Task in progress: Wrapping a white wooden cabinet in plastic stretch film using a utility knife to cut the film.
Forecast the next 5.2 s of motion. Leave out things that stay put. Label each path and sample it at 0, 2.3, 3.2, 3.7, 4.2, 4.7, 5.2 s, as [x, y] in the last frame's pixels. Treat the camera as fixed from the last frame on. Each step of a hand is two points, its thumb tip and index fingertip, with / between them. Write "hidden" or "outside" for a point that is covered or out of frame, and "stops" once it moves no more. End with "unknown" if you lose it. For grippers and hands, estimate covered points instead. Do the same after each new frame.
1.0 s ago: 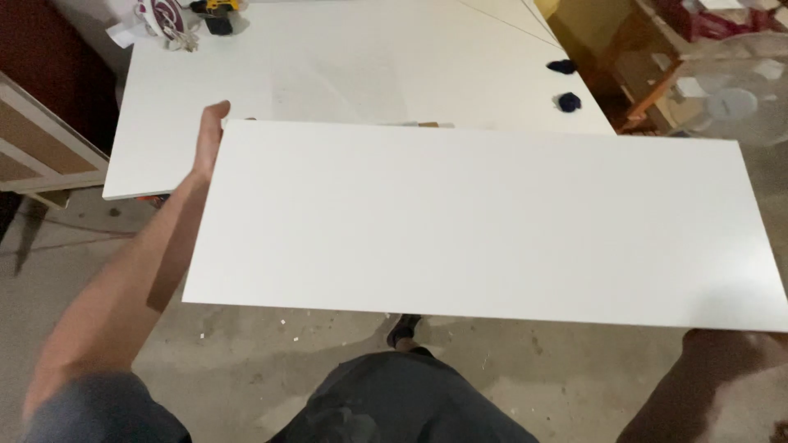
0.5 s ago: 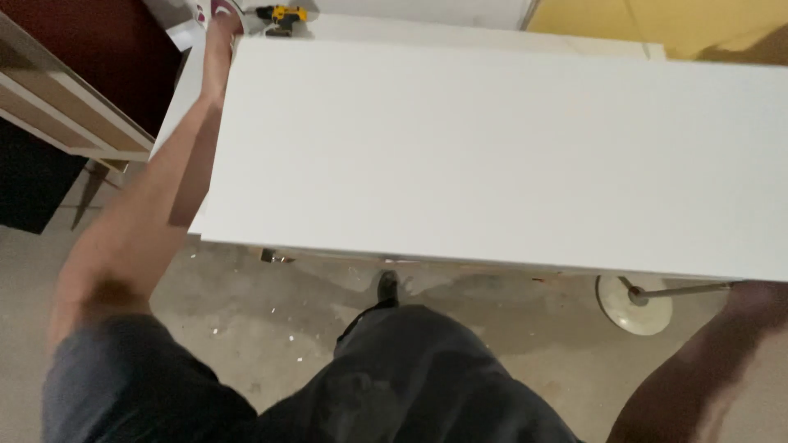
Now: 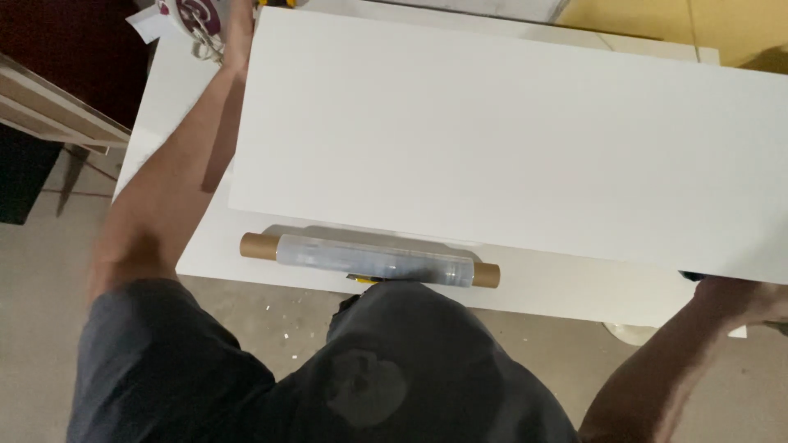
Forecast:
white wooden cabinet: [517, 150] [492, 192] [446, 186] [451, 182] [485, 160] stops
left hand: [251, 3]/[269, 5] [298, 55]/[298, 64] [344, 27]/[348, 16] [351, 34]/[359, 26] [381, 10]/[375, 5] outside outside
right hand: outside/[771, 223] [585, 116]/[583, 129] [549, 89]/[549, 112] [558, 102]/[553, 119] [525, 58]/[535, 74] [397, 20]/[390, 14] [494, 6]/outside

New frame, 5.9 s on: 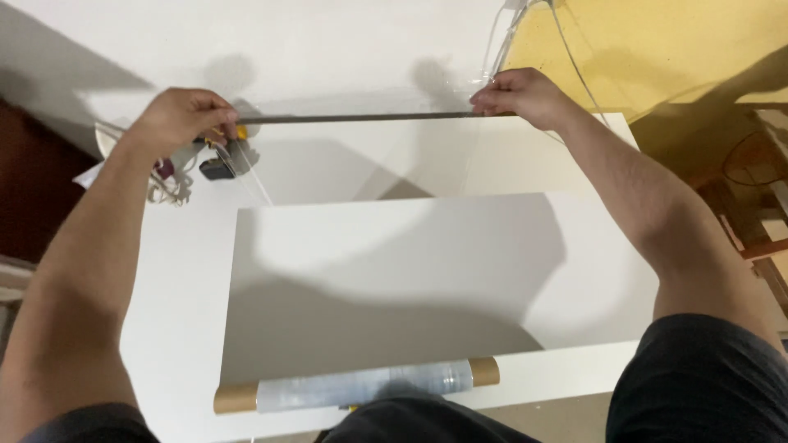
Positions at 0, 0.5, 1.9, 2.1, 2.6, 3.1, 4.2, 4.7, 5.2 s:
yellow utility knife: [355, 407] [355, 407] [355, 407] [355, 407] [355, 407] [355, 407] [358, 400] [202, 414] [174, 376]
left hand: [233, 114]/[237, 124] [221, 173]/[219, 172] [216, 246]/[236, 238] [245, 207]/[220, 219] [277, 258]/[284, 210] [264, 296]/[263, 249] [365, 427]/[374, 398] [225, 441]/[218, 418] [287, 413]/[284, 402]
right hand: [481, 98]/[477, 101] [517, 137]/[512, 139] [428, 226]/[435, 177] [433, 233]/[435, 183] [471, 260]/[456, 221] [490, 260]/[500, 257] [497, 293]/[492, 245] [504, 294]/[495, 247] [507, 292]/[499, 248]

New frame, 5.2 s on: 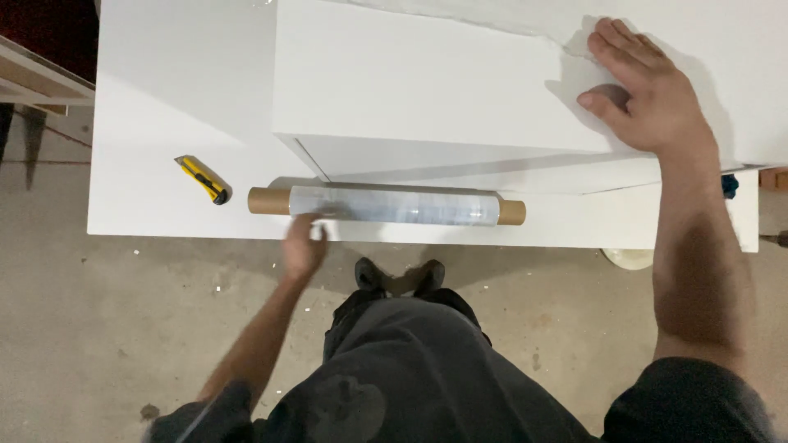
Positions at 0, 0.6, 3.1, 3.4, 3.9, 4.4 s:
roll of clear stretch film: [390, 206] [393, 218] [397, 316] [396, 334] [407, 353] [414, 363]
left hand: [318, 224]/[316, 214] [410, 212]/[399, 217] [375, 322]/[380, 295] [381, 345]/[377, 318] [385, 361]/[382, 329] [383, 382]/[382, 341]
right hand: [587, 95]/[595, 36] [584, 92]/[597, 32] [584, 67]/[593, 61] [591, 70]/[588, 62] [594, 72]/[588, 51] [598, 75]/[597, 65]

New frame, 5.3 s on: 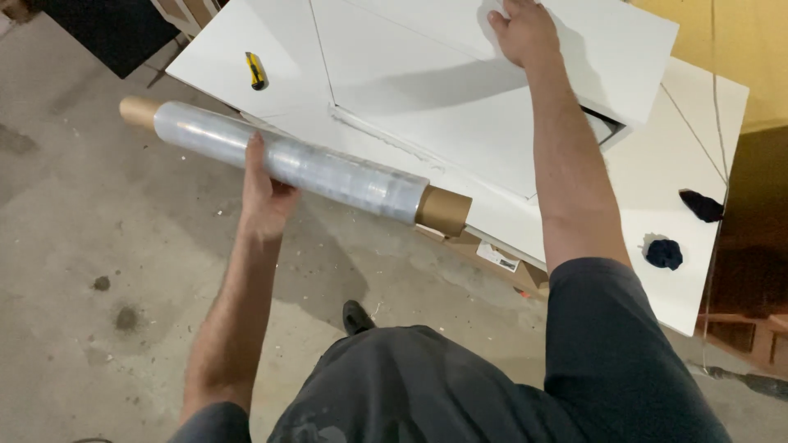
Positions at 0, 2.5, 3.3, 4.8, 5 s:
roll of clear stretch film: [292, 164] outside outside outside outside
left hand: [253, 133]/[271, 138] outside outside outside outside
right hand: [494, 11]/outside [481, 5]/outside [471, 6]/outside outside outside

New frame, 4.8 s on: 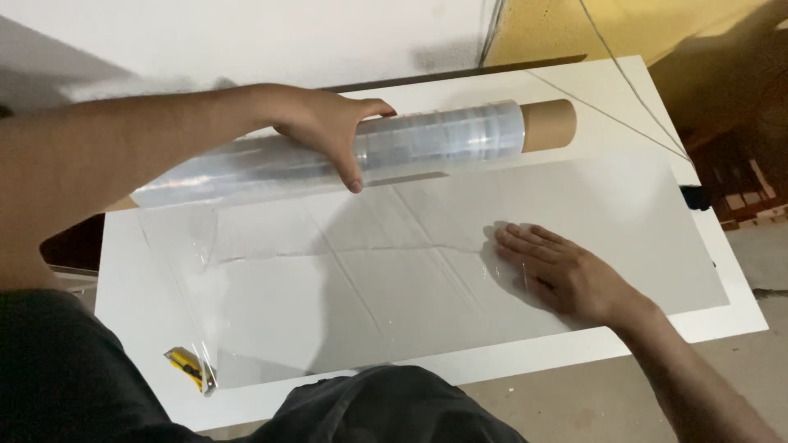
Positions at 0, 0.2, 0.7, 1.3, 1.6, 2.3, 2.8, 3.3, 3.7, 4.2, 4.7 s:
white wooden cabinet: [462, 265] [462, 265] [462, 265] [462, 265] [462, 265] [462, 265] [426, 268] [438, 248] [426, 227] [404, 198] [419, 205]
roll of clear stretch film: [339, 156] [338, 152] [341, 160] [340, 173] [349, 169] [359, 165] [313, 189] [329, 171] [304, 170] [246, 194] [239, 212]
left hand: [356, 197]/[390, 121] [360, 198]/[393, 122] [367, 202]/[399, 132] [367, 207]/[395, 160] [366, 198]/[391, 153] [360, 167]/[361, 179] [246, 188]/[263, 194] [266, 181]/[290, 169] [252, 190]/[273, 174] [211, 242]/[230, 228] [194, 193]/[254, 211]
right hand: [515, 282]/[495, 249] [514, 279]/[494, 247] [517, 270]/[501, 250] [547, 263]/[547, 266] [446, 261]/[437, 187] [340, 272]/[367, 185] [183, 269]/[250, 196] [539, 351]/[551, 347] [557, 305]/[560, 285] [506, 151]/[513, 148] [444, 333]/[437, 329]

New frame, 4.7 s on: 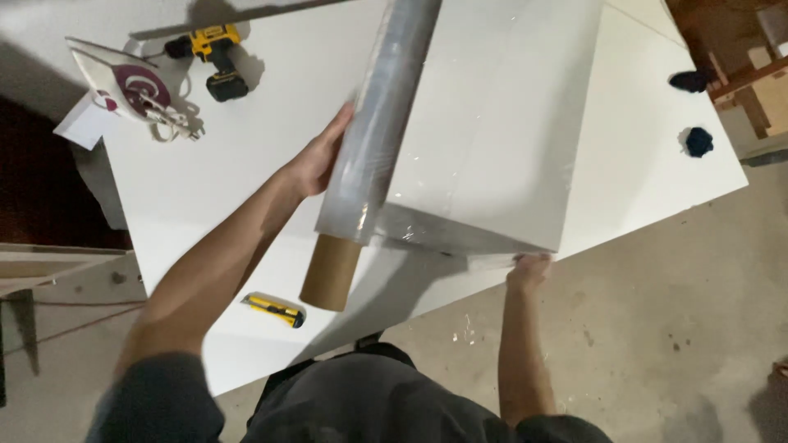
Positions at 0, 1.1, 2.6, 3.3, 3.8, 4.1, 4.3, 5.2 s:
white wooden cabinet: [499, 111] [532, 112] stops
roll of clear stretch film: [379, 123] [372, 117] [313, 114] [296, 92] [283, 97] [273, 88] [273, 90] [255, 111]
yellow utility knife: [273, 310] [328, 372] hidden [352, 150] [415, 80] [396, 89] [400, 86] [400, 70]
left hand: [350, 100]/[377, 125] [364, 87]/[383, 95] [314, 93]/[319, 86] [304, 90]/[300, 63] [296, 91]/[291, 63] [285, 91]/[279, 60] [283, 91]/[276, 59] [272, 112]/[263, 72]
right hand: [537, 230]/[526, 229] [322, 386]/[325, 372] [364, 145]/[376, 130] [338, 167]/[360, 167] [408, 89]/[418, 88] [387, 97]/[399, 100] [404, 82]/[405, 82] [392, 74]/[395, 79]

